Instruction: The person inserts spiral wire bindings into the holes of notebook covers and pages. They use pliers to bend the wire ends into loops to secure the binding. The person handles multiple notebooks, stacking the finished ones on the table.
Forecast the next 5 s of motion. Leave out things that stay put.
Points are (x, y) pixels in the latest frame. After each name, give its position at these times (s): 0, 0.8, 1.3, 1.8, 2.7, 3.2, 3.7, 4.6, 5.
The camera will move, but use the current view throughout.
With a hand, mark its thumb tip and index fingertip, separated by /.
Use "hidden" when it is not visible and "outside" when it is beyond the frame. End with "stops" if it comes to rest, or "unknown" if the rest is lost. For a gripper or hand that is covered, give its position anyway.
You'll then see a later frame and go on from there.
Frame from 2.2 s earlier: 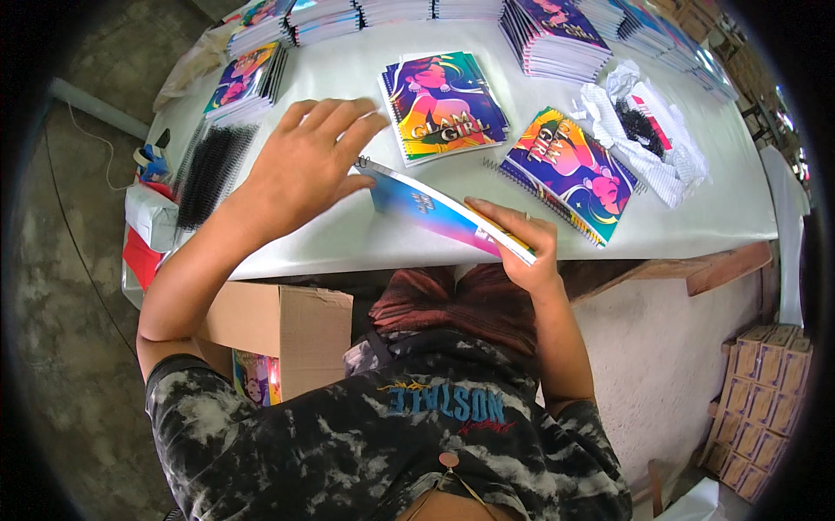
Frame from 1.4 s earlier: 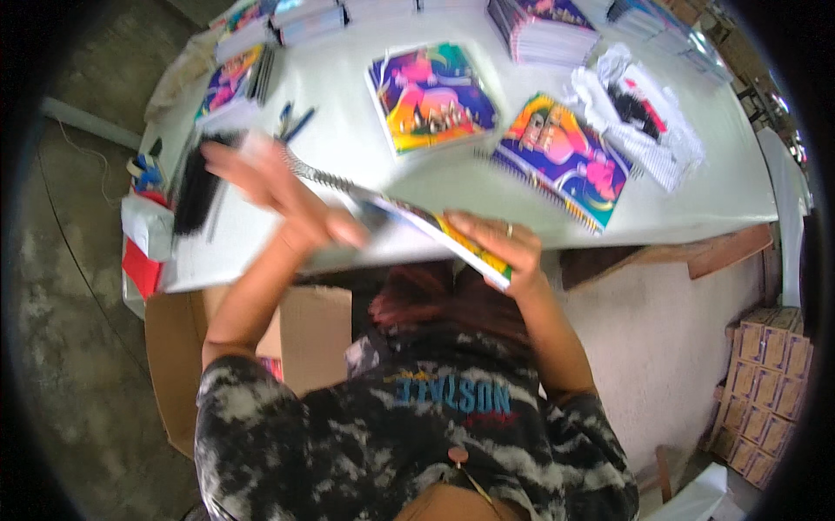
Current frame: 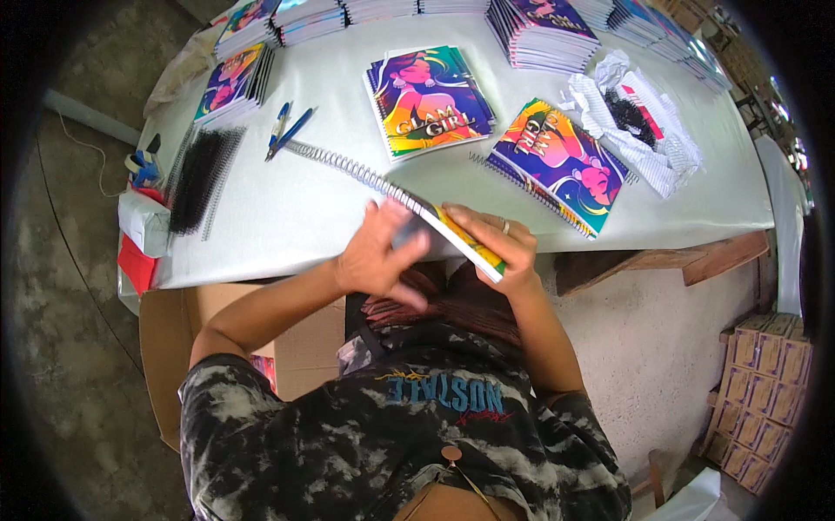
Glam Girl notebook: (441, 237) (419, 238) (394, 204) (365, 180) (459, 239) (575, 158) (559, 161) stops
Glam Girl notebook: (429, 100) (429, 100) (429, 100) (429, 100) (429, 100) (429, 100) (427, 120) (393, 199) (403, 201)
black spiral wire coil: (359, 172) (317, 174) (365, 183) (380, 171) (503, 210) (550, 196) (534, 194) stops
left hand: (417, 309)/(424, 238) (422, 251)/(352, 129) (433, 306)/(418, 220) (455, 291)/(456, 213) (449, 182)/(454, 170) (523, 125)/(517, 111) (405, 166)/(414, 141) (312, 209)/(321, 191) (207, 202)/(209, 193)
right hand: (449, 241)/(450, 208) (428, 241)/(416, 212) (434, 232)/(421, 195) (432, 237)/(417, 197) (466, 206)/(482, 192) (590, 208)/(618, 216) (549, 222)/(596, 208) (449, 207)/(447, 185) (477, 199)/(471, 174)

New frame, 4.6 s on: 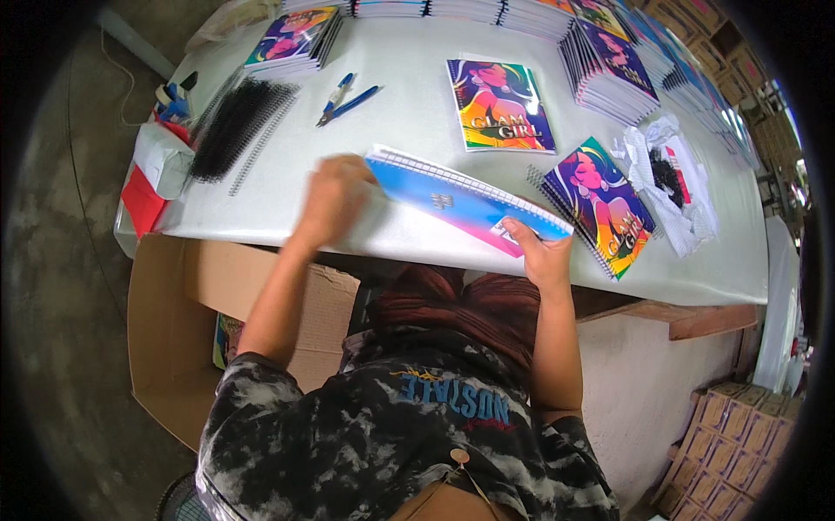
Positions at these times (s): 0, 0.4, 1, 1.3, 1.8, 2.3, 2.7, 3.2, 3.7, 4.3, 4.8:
Glam Girl notebook: (459, 203) (486, 210) (519, 198) (521, 197) (522, 201) (525, 209) (523, 214) (517, 220) (515, 237) (515, 253) (507, 252)
black spiral wire coil: (261, 143) (256, 134) (361, 111) (392, 141) (362, 159) (405, 132) (412, 135) (400, 132) (356, 131) (379, 154) (404, 164)
left hand: (353, 190)/(367, 175) (242, 156)/(246, 148) (358, 128)/(361, 116) (401, 138)/(411, 148) (425, 121)/(419, 131) (446, 135)/(445, 116) (429, 150)/(432, 127) (419, 158)/(445, 104) (421, 274)/(413, 188) (436, 297)/(440, 219) (439, 268)/(406, 156)
right hand: (505, 223)/(506, 201) (534, 222)/(536, 198) (553, 218)/(557, 194) (554, 218)/(558, 193) (550, 223)/(551, 199) (546, 226)/(548, 201) (538, 233)/(535, 213) (532, 240)/(527, 214) (503, 254)/(514, 222) (501, 264)/(510, 236) (489, 261)/(494, 234)

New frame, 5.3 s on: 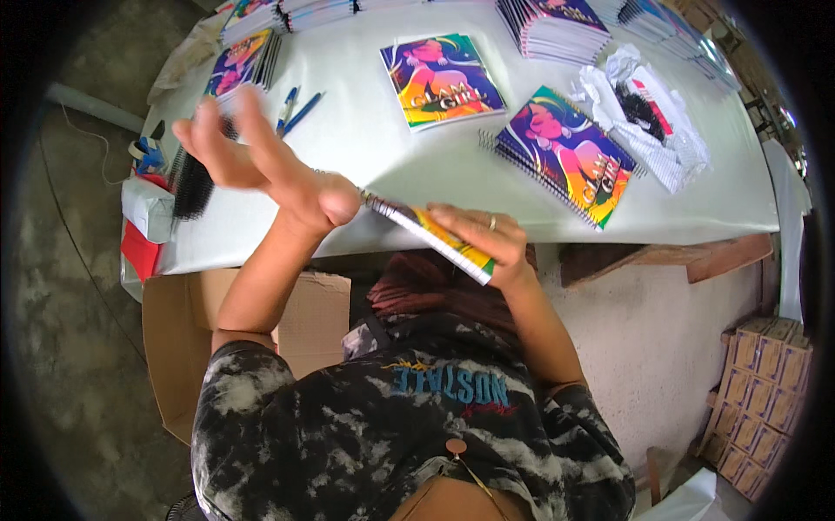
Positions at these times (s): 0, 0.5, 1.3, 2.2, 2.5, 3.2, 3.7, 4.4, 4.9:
Glam Girl notebook: (424, 232) (439, 222) (431, 204) (449, 188) (454, 229) (474, 222) (590, 130) (579, 155) (566, 152)
Glam Girl notebook: (442, 79) (442, 79) (442, 79) (442, 79) (442, 79) (442, 79) (442, 79) (428, 92) (410, 168)
black spiral wire coil: (359, 194) (346, 159) (377, 160) (482, 157) (489, 177) (518, 208) (652, 172) (585, 122) hidden
left hand: (403, 231)/(321, 155) (432, 280)/(409, 220) (453, 258)/(417, 156) (388, 204)/(403, 163) (421, 160)/(437, 153) (439, 181)/(444, 171) (562, 120)/(517, 57) (410, 141)/(416, 120) (210, 188)/(200, 188)
right hand: (444, 242)/(439, 212) (449, 227)/(447, 195) (433, 225)/(423, 193) (408, 251)/(444, 153) (472, 174)/(474, 167) (472, 204)/(487, 188) (647, 129)/(653, 104) (510, 100)/(543, 61) (468, 157)/(470, 139)

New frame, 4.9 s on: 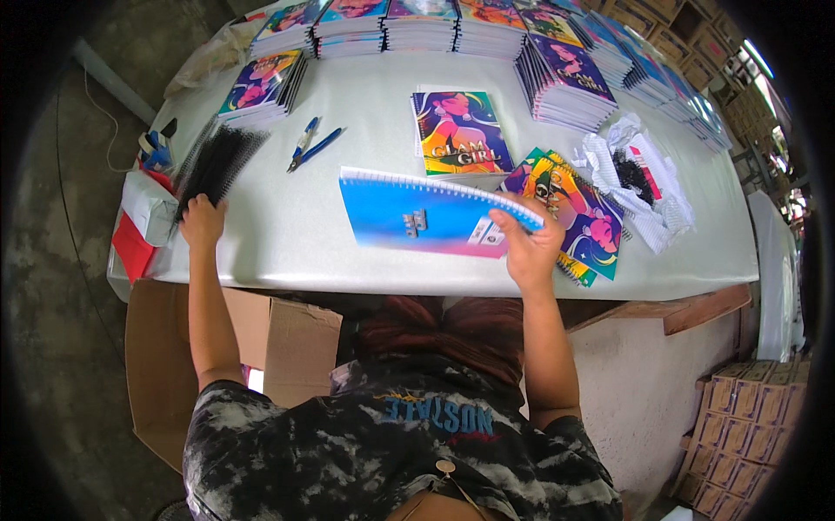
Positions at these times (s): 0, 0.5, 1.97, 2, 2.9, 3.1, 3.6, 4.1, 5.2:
Glam Girl notebook: (437, 216) (449, 224) (454, 239) (451, 237) (457, 230) (454, 232) (448, 242) (440, 255) (426, 277)
black spiral wire coil: (228, 169) (252, 172) (314, 203) (309, 203) (340, 173) (346, 174) (347, 183) (311, 171) (326, 212)
left hand: (220, 193)/(209, 191) (214, 185)/(207, 181) (361, 144)/(361, 181) (358, 144)/(357, 181) (373, 180)/(378, 161) (369, 185)/(377, 159) (374, 198)/(390, 146) (396, 248)/(339, 161) (382, 288)/(330, 201)
right hand: (489, 213)/(493, 196) (486, 236)/(485, 216) (494, 249)/(488, 227) (495, 247)/(490, 225) (497, 245)/(495, 221) (492, 248)/(489, 225) (486, 259)/(481, 232) (472, 270)/(463, 246) (447, 291)/(447, 264)

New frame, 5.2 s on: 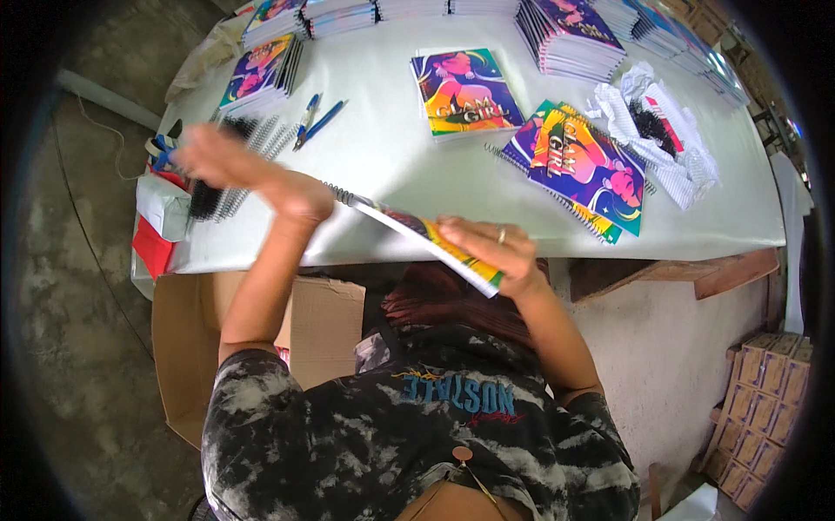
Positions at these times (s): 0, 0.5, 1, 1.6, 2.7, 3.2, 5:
Glam Girl notebook: (424, 241) (442, 232) (457, 197) (459, 219) (452, 243) (466, 244) (480, 260)
black spiral wire coil: (326, 189) (351, 176) (367, 149) (353, 154) (397, 204) (388, 179) (535, 230)
left hand: (391, 259)/(325, 177) (389, 225)/(334, 145) (396, 92)/(381, 119) (422, 240)/(392, 160) (444, 289)/(421, 207) (453, 309)/(453, 240) (477, 200)/(488, 192)
right hand: (455, 255)/(450, 227) (466, 243)/(466, 215) (496, 215)/(493, 191) (492, 225)/(483, 201) (472, 241)/(464, 215) (465, 241)/(462, 206) (497, 224)/(498, 214)

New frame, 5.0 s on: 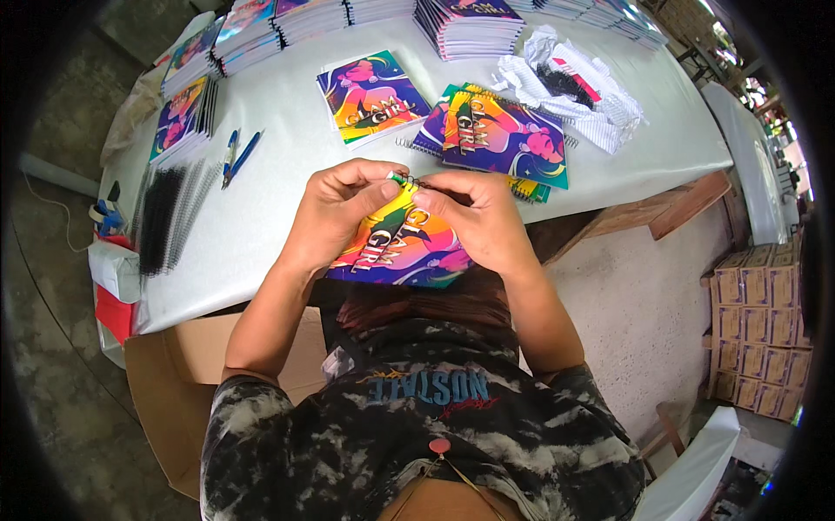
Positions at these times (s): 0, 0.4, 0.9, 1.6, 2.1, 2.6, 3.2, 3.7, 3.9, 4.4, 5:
Glam Girl notebook: (402, 237) (410, 216) (506, 136) (513, 136) (504, 130) stops
Glam Girl notebook: (373, 96) (373, 96) (373, 96) (373, 96) (354, 103) (362, 191) (364, 186) (373, 176) (376, 173) (373, 175) (370, 180)
black spiral wire coil: (437, 190) (456, 201) (496, 171) (502, 171) (488, 170) stops
black spiral wire coil: hidden hidden hidden hidden hidden hidden (181, 211) (166, 207) (189, 188) (242, 205) (253, 210)
left hand: (391, 184)/(401, 174) (391, 186)/(390, 169) (454, 144)/(424, 113) (466, 176)/(456, 106) (337, 154)/(350, 130) (305, 212)/(294, 180) (187, 230)/(177, 233) (165, 214)/(157, 211) (188, 189)/(209, 170) (271, 157)/(274, 168) (265, 135)/(270, 173)
right hand: (416, 202)/(417, 193) (411, 203)/(423, 186) (546, 177)/(580, 172) (556, 168)/(570, 164) (513, 183)/(552, 168) (416, 186)/(411, 177) (409, 174)/(400, 151) (417, 167)/(411, 141) (421, 165)/(415, 139) (418, 168)/(409, 144) (417, 179)/(404, 158)

